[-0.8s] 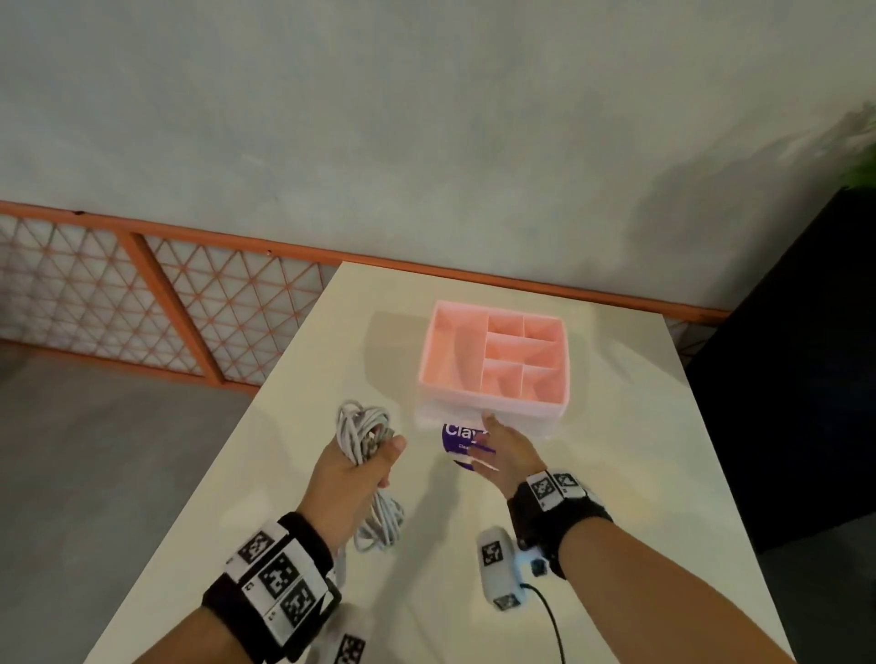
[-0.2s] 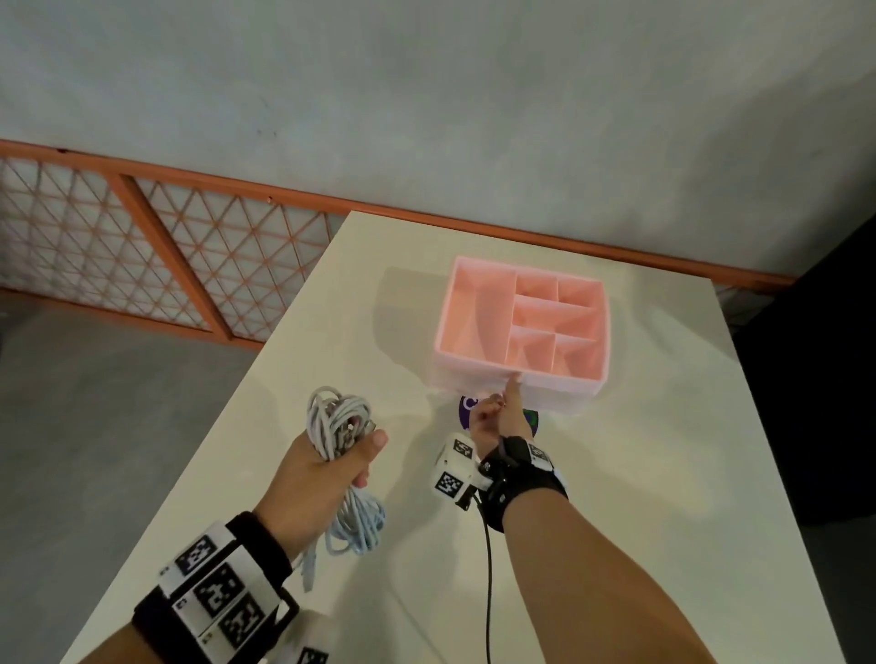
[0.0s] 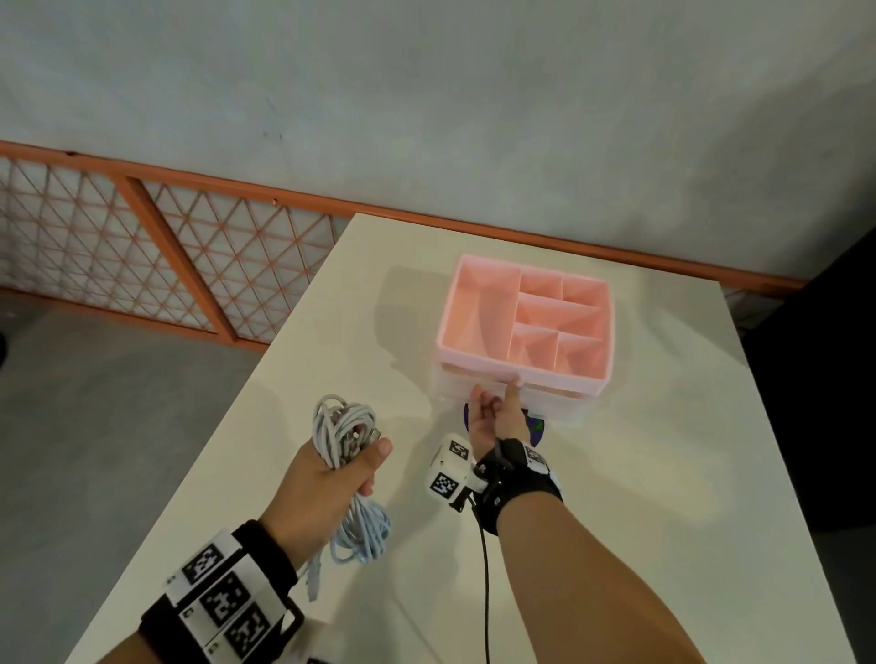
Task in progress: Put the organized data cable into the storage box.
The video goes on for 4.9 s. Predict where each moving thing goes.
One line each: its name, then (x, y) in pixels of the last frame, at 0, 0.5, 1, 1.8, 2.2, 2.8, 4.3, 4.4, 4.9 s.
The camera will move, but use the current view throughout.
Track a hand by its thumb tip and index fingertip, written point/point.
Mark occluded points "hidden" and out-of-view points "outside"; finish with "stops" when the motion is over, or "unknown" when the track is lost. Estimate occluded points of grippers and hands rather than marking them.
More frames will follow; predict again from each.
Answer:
coiled white data cable: (350, 478) (359, 470) (396, 468) (522, 389) (522, 394) (517, 388) (527, 390) stops
clear plastic drawer: (513, 392) (508, 421) (511, 427) (511, 427) (511, 427) (511, 427) (509, 425) (508, 420) (511, 404)
left hand: (386, 439)/(373, 470) (401, 418)/(395, 439) (425, 404)/(414, 432) (510, 360)/(513, 373) (504, 378)/(513, 386) (477, 374)/(476, 373) (474, 432)/(487, 353) (477, 427)/(489, 352) (463, 392)/(488, 352)
right hand: (516, 376)/(503, 392) (492, 431)/(481, 440) (508, 456)/(496, 477) (537, 443)/(527, 399) (541, 444)/(526, 403) (509, 439)/(533, 402) (524, 454)/(556, 423) (526, 448)/(553, 413) (556, 430)/(569, 387)

